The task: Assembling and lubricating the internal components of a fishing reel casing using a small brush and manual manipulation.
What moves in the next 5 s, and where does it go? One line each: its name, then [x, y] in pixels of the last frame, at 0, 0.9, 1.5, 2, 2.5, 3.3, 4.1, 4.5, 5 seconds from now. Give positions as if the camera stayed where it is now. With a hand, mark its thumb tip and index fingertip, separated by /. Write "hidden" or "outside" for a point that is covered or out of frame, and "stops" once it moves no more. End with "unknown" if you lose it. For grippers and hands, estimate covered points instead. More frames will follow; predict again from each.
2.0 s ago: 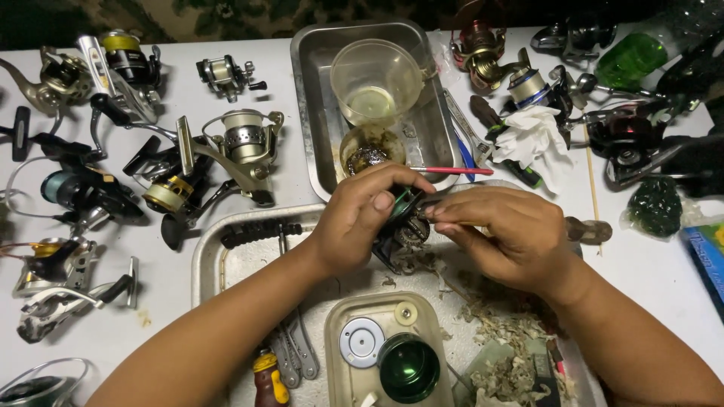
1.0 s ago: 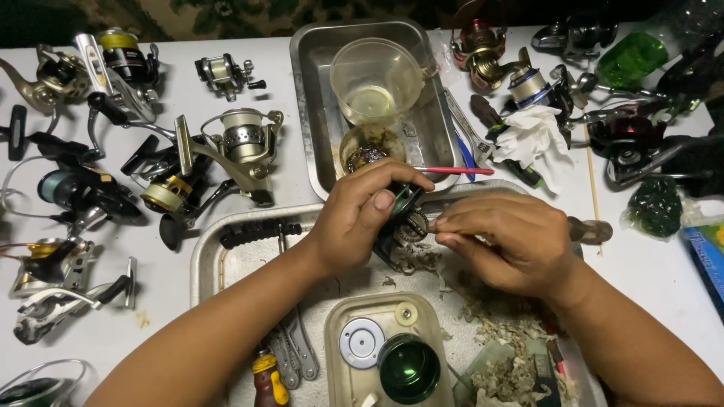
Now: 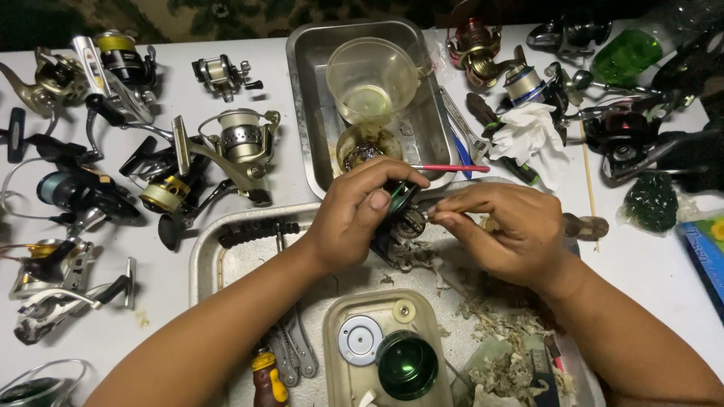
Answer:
green and black fishing reel body: [398, 218] [391, 203] [378, 190] [376, 192] [377, 190] [385, 191] [387, 194] [386, 185] [392, 193]
thin wooden stick: [434, 216] [493, 189] [436, 233] [425, 240] [415, 246] [442, 237] [452, 227] [470, 171] [429, 195]
left hand: [383, 192]/[423, 182] [369, 179]/[413, 169] [348, 165]/[392, 152] [351, 166]/[392, 153] [346, 166]/[393, 151] [361, 168]/[400, 152] [367, 171]/[403, 156] [421, 238]/[407, 141] [438, 238]/[416, 156]
right hand: [440, 212]/[444, 210] [481, 198]/[483, 182] [422, 248]/[418, 244] [418, 261]/[415, 255] [422, 251]/[417, 252] [431, 247]/[427, 253] [459, 219]/[436, 221] [489, 181]/[466, 159] [441, 198]/[442, 197]

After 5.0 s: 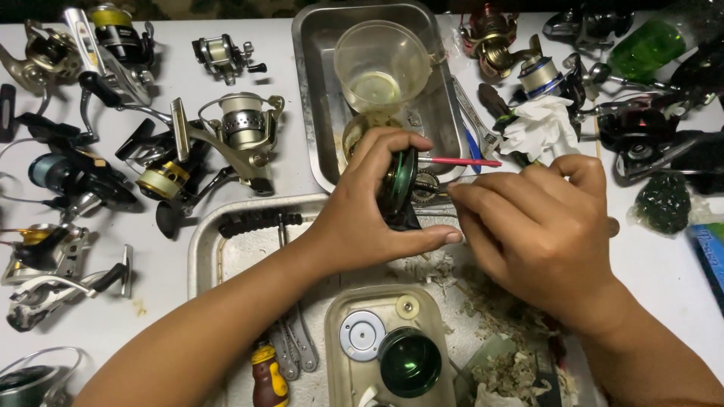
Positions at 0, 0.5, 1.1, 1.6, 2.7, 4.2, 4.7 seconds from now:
green and black fishing reel body: [405, 187] [408, 188] [412, 192] [402, 178] [421, 198] [413, 193] [411, 193]
thin wooden stick: [443, 190] [437, 196] [430, 195] [469, 166] hidden [451, 198] [439, 199]
left hand: [452, 235]/[431, 148] [458, 235]/[432, 150] [452, 235]/[437, 156] [455, 226]/[419, 133] [458, 258]/[441, 156] [461, 244]/[440, 154] [461, 234]/[435, 158]
right hand: [456, 194]/[457, 193] [454, 208]/[449, 196] [462, 217]/[439, 199] [482, 175]/[475, 170] [449, 173]/[441, 162] [468, 207]/[462, 200] [477, 221]/[451, 205]

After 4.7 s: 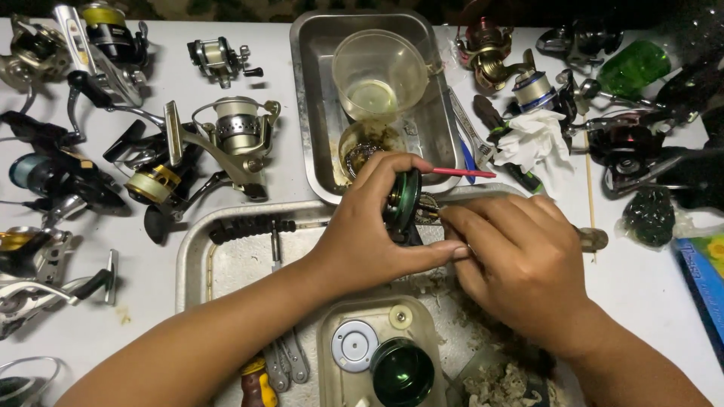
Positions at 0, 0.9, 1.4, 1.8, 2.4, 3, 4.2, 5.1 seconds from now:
right hand: [472, 234]/[447, 217] [464, 217]/[451, 204] [466, 221]/[450, 208] [464, 226]/[444, 211] [465, 228]/[443, 212] stops

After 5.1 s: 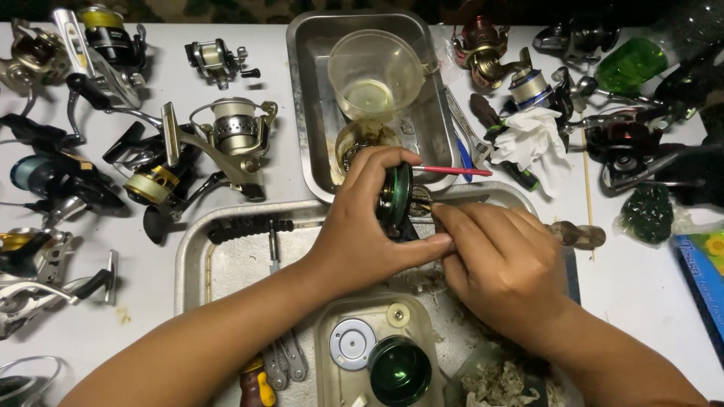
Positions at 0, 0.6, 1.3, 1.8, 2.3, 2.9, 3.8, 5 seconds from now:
thin wooden stick: [427, 206] [431, 208] [422, 211] [431, 212] [427, 210] [425, 209] [449, 197] [427, 215]
left hand: [447, 236]/[422, 164] [451, 240]/[423, 166] [443, 239]/[423, 167] [450, 241]/[420, 163] [448, 240]/[420, 164] [449, 239]/[421, 164] [399, 179]/[415, 155] [401, 179]/[423, 175]
right hand: [465, 225]/[439, 210] [466, 229]/[444, 212] [458, 228]/[435, 214] [466, 232]/[442, 214] [465, 231]/[437, 215] [466, 232]/[436, 213] [469, 197]/[465, 192] [439, 218]/[435, 213]

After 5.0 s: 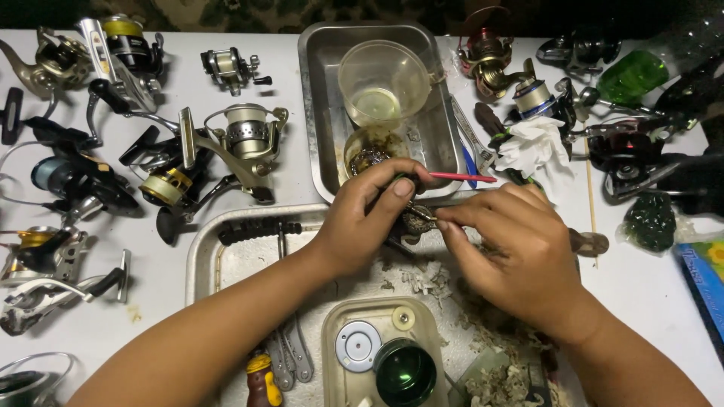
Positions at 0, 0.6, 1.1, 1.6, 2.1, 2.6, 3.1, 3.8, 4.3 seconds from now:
green and black fishing reel body: [407, 217] [406, 216] [406, 214] [405, 215] [409, 216] [418, 234] [414, 223] stops
thin wooden stick: [432, 218] [425, 214] [429, 209] [426, 215] [429, 216] [436, 241] [435, 222] [439, 223] [435, 233]
left hand: [408, 183]/[429, 180] [408, 178]/[427, 182] [401, 167]/[426, 180] [400, 163]/[431, 186] [403, 170]/[432, 183] [427, 203]/[451, 206] [413, 182]/[437, 185] [412, 199]/[437, 190] [415, 217]/[438, 204]
right hand: [444, 221]/[440, 216] [435, 223]/[430, 215] [442, 216]/[440, 206] [443, 220]/[431, 209] [443, 221]/[431, 212] [445, 238]/[440, 238] [450, 220]/[442, 218] [448, 224]/[443, 222] [443, 238]/[443, 230]

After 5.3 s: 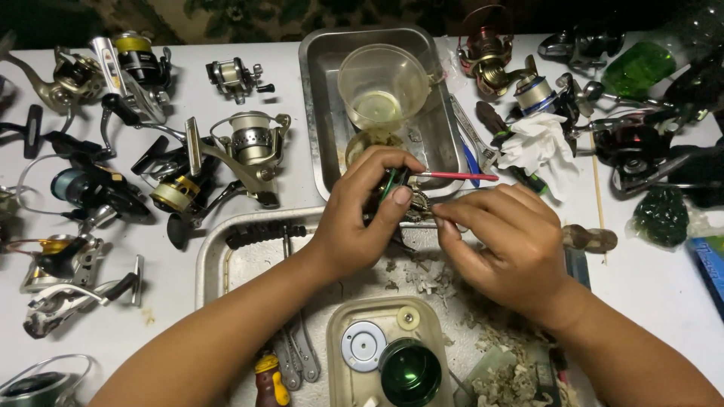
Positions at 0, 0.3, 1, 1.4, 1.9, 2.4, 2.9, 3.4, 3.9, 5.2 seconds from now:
thin wooden stick: [430, 211] [430, 207] [430, 206] [433, 208] [434, 204] [442, 197] [427, 212] [426, 209] [424, 209] [419, 212]
right hand: [441, 215]/[438, 211] [445, 209]/[440, 205] [440, 209]/[438, 206] [444, 211]/[440, 210] [442, 201]/[429, 198] [460, 197]/[437, 187] [441, 214]/[441, 209] [437, 215]/[440, 209] [433, 217]/[437, 209] [427, 226]/[429, 212]

